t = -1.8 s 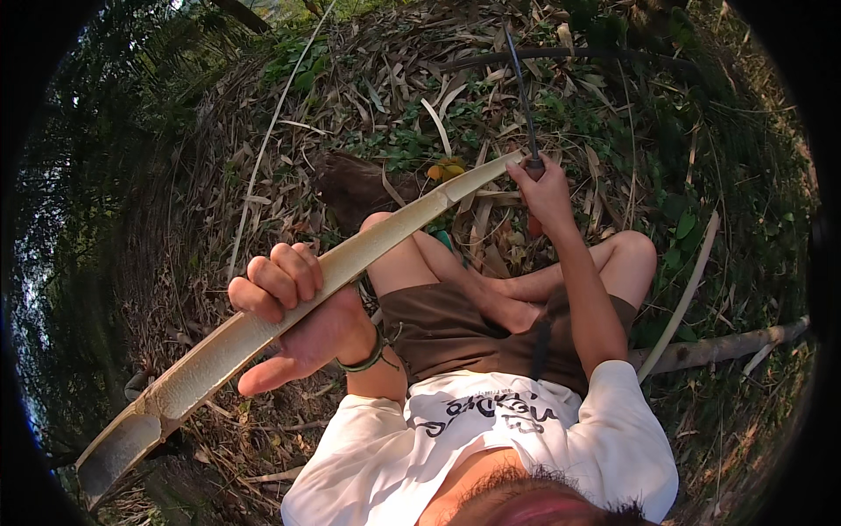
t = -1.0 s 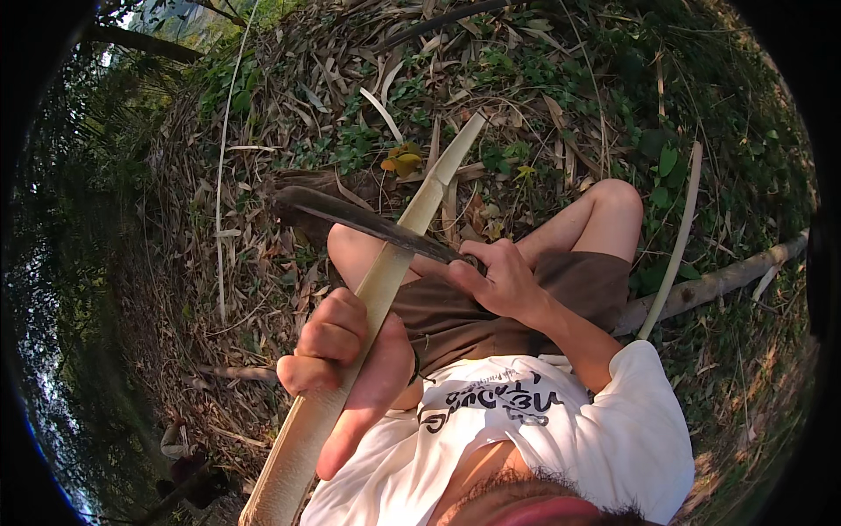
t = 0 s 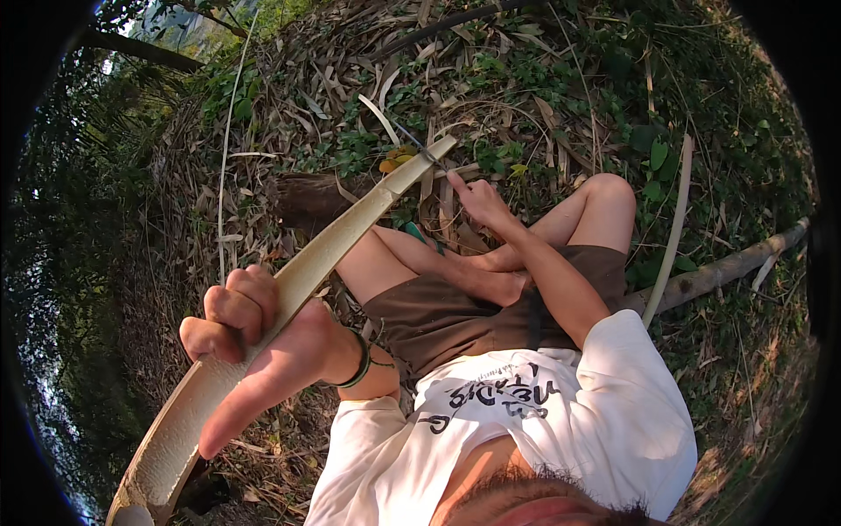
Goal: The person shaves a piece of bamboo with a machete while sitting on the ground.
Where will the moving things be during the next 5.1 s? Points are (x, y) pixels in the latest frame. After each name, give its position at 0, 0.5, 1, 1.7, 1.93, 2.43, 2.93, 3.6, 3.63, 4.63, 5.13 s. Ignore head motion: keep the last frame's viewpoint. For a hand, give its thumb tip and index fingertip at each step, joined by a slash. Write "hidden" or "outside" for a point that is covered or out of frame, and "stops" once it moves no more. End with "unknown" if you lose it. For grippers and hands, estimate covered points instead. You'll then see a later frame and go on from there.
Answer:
long split bamboo strip: (300, 279) (286, 226) (256, 210) (246, 203) (231, 187) (213, 133) (258, 114) (283, 134) (286, 130) (254, 128) (242, 138)
machete with reddish wooden handle: (428, 155) (472, 149) (445, 143) (468, 152) (462, 155) (464, 121) (328, 128) (452, 132) (445, 129) (425, 126) (411, 129)
left hand: (214, 464)/(227, 335) (166, 398)/(202, 278) (120, 354)/(173, 254) (111, 333)/(165, 233) (107, 314)/(148, 202) (70, 208)/(108, 132) (61, 218)/(144, 101) (84, 267)/(153, 132) (83, 275)/(151, 137) (62, 240)/(129, 132) (66, 239)/(121, 160)
right hand: (445, 183)/(461, 204) (470, 161)/(486, 189) (457, 156)/(472, 187) (462, 166)/(478, 187) (466, 170)/(474, 187) (478, 148)/(472, 173) (386, 181)/(407, 202) (460, 158)/(466, 184) (455, 160)/(462, 185) (454, 156)/(465, 183) (441, 155)/(452, 178)

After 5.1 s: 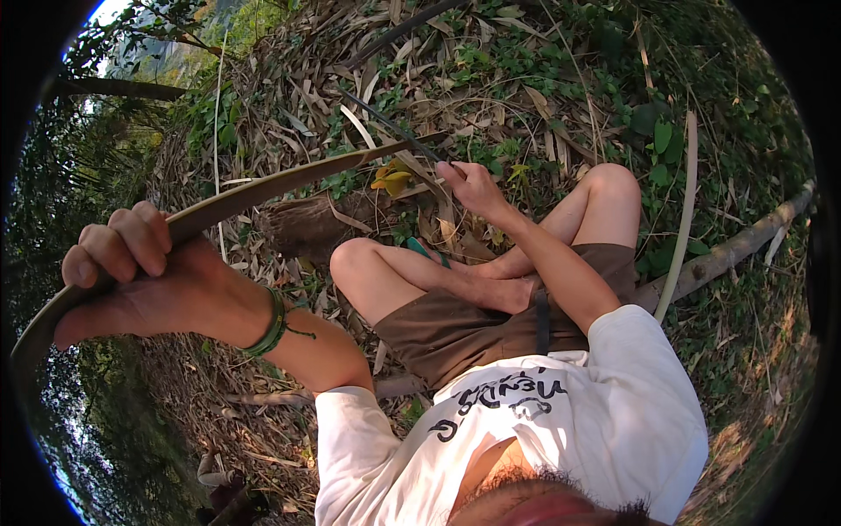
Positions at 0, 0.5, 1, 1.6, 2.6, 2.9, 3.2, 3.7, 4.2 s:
long split bamboo strip: (214, 210) (201, 188) (208, 126) (187, 183) (203, 314) (186, 298) (186, 294) (207, 296) (228, 261)
machete with reddish wooden handle: (407, 137) (425, 138) (462, 102) (428, 131) (255, 251) (259, 228) (263, 218) (288, 210) (408, 147)
left hand: (70, 359)/(95, 273) (58, 311)/(88, 230) (52, 223)/(93, 146) (57, 288)/(82, 192) (152, 473)/(104, 297) (134, 454)/(120, 302) (134, 447)/(121, 301) (161, 483)/(116, 325) (155, 473)/(124, 304)
right hand: (443, 164)/(457, 184) (453, 154)/(477, 178) (486, 134)/(495, 166) (457, 179)/(467, 208) (357, 326)/(382, 298) (357, 310)/(389, 283) (355, 296)/(386, 276) (375, 272)/(410, 271) (424, 195)/(444, 212)

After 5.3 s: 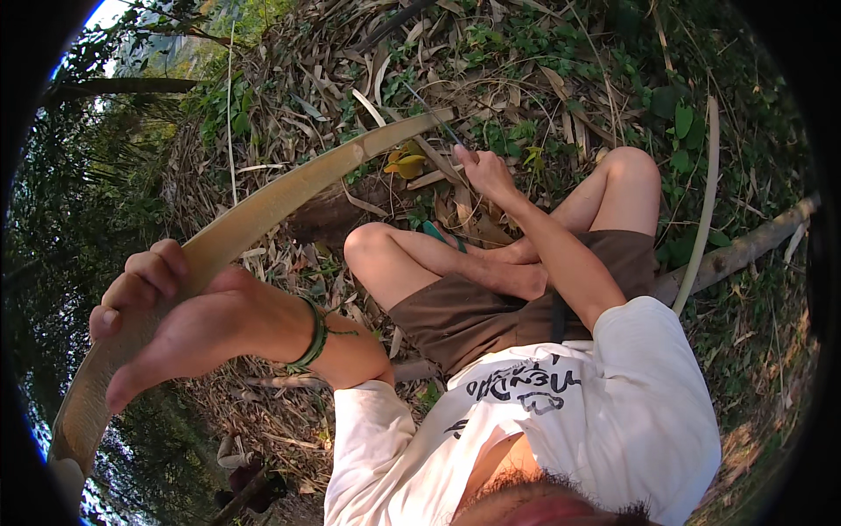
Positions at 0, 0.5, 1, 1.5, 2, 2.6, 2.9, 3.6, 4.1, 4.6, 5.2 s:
long split bamboo strip: (226, 237) (209, 202) (191, 201) (195, 224) (219, 228) (209, 248) (215, 230) (214, 185) (195, 226) (187, 203) (186, 208)
machete with reddish wooden handle: (442, 124) (466, 123) (437, 119) (315, 162) (375, 145) (367, 154) (414, 123) (473, 125) (422, 124) (441, 111) (419, 68)
left hand: (134, 445)/(113, 306) (96, 380)/(99, 259) (87, 344)/(95, 242) (102, 380)/(102, 269) (113, 412)/(111, 289) (127, 422)/(114, 299) (129, 423)/(113, 284) (95, 385)/(100, 234) (99, 378)/(102, 256) (85, 359)/(94, 240) (85, 337)/(107, 228)
right hand: (458, 149)/(469, 172) (472, 141)/(483, 162) (450, 145)/(460, 174) (373, 208)/(403, 212) (409, 198)/(436, 211) (418, 199)/(441, 213) (436, 156)/(455, 178) (477, 147)/(489, 168) (454, 149)/(469, 167) (462, 146)/(476, 161) (445, 120)/(457, 143)

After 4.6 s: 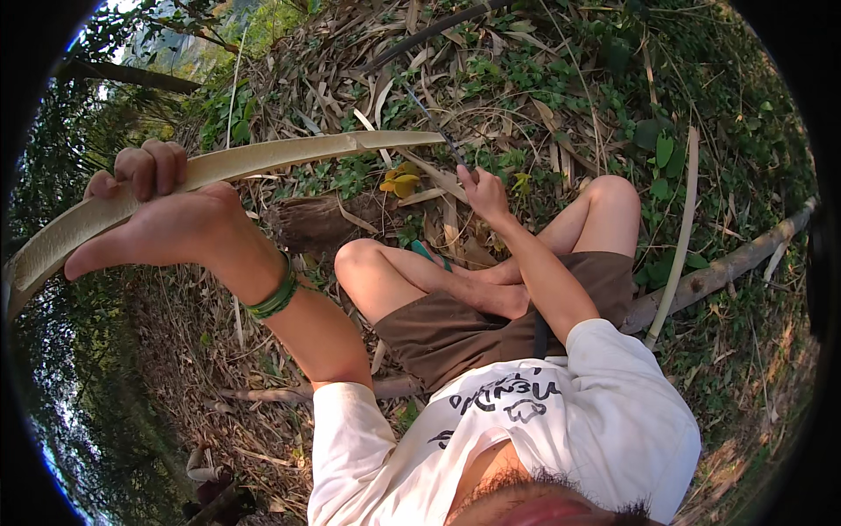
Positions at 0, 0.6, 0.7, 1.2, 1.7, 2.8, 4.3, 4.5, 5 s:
long split bamboo strip: (217, 166) (216, 169) (213, 167) (214, 142) (215, 133) (236, 109) (225, 119) (231, 120) (395, 134)
machete with reddish wooden handle: (443, 134) (431, 90) (446, 102) (419, 65) (418, 64) (447, 117) (451, 98) (460, 140) outside
left hand: (75, 297)/(114, 179) (81, 275)/(131, 171) (81, 261)/(135, 152) (72, 240)/(125, 133) (74, 227)/(129, 132) (68, 150)/(135, 91) (59, 159)/(128, 104) (61, 154)/(131, 101) unknown
right hand: (460, 169)/(470, 185) (450, 140)/(457, 164) (463, 150)/(470, 170) (441, 113)/(448, 144) (443, 106)/(453, 138) (465, 137)/(476, 168) (463, 137)/(469, 163) (453, 175)/(467, 190) (399, 52)/(425, 58)

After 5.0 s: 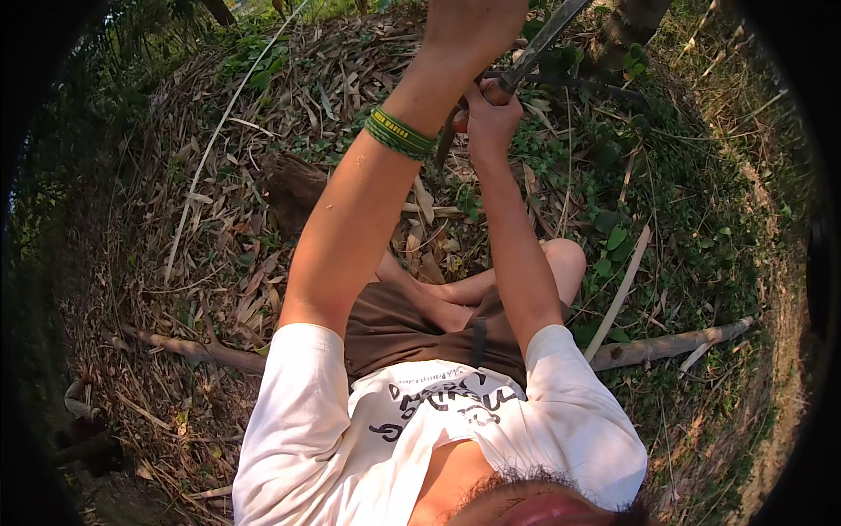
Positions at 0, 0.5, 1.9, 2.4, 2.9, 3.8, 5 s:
long split bamboo strip: (449, 125) (601, 65) (349, 33) (354, 32) (351, 38) (351, 25) (333, 27)
machete with reddish wooden handle: (532, 55) (666, 120) (532, 110) (460, 102) (437, 132) (470, 87) (453, 76)
left hand: outside (346, 93)/(396, 102) outside outside outside outside outside
right hand: (466, 76)/(480, 90) (646, 84)/(625, 61) (522, 141)/(481, 157) (465, 139)/(452, 171) (448, 158)/(446, 191) (468, 124)/(448, 153) (458, 110)/(443, 144)

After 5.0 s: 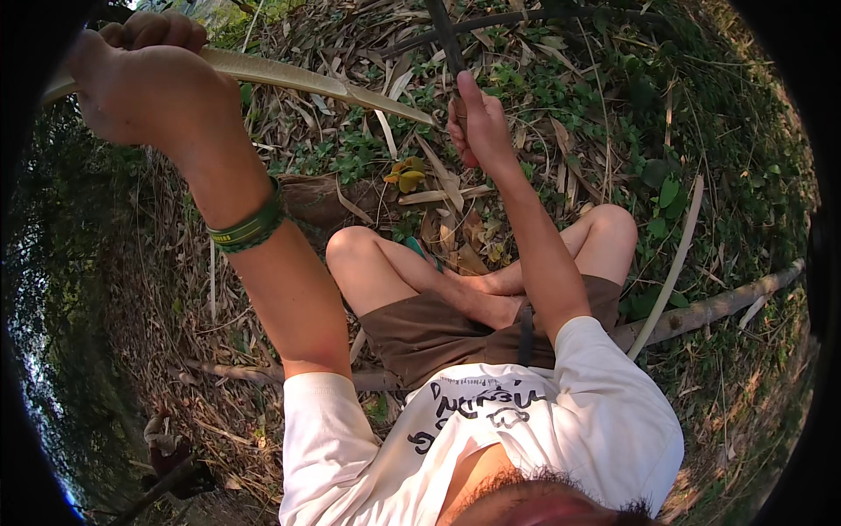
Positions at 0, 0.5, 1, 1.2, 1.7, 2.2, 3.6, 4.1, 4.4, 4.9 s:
long split bamboo strip: (239, 66) (243, 67) (258, 45) (250, 58) (260, 50) (199, 175) (201, 271) (192, 222) (204, 213) (199, 193)
machete with reddish wooden handle: (449, 43) (461, 107) (472, 148) (464, 129) (474, 156) (476, 164) (480, 157) (482, 134) (416, 169) (415, 168)
right hand: (468, 86)/(461, 129) (472, 135)/(479, 166) (475, 164)/(478, 187) (473, 145)/(477, 172) (466, 161)/(469, 184) (471, 180)/(470, 192) (486, 171)/(488, 195) (493, 169)/(490, 196) (438, 222)/(448, 237) (452, 207)/(458, 217)

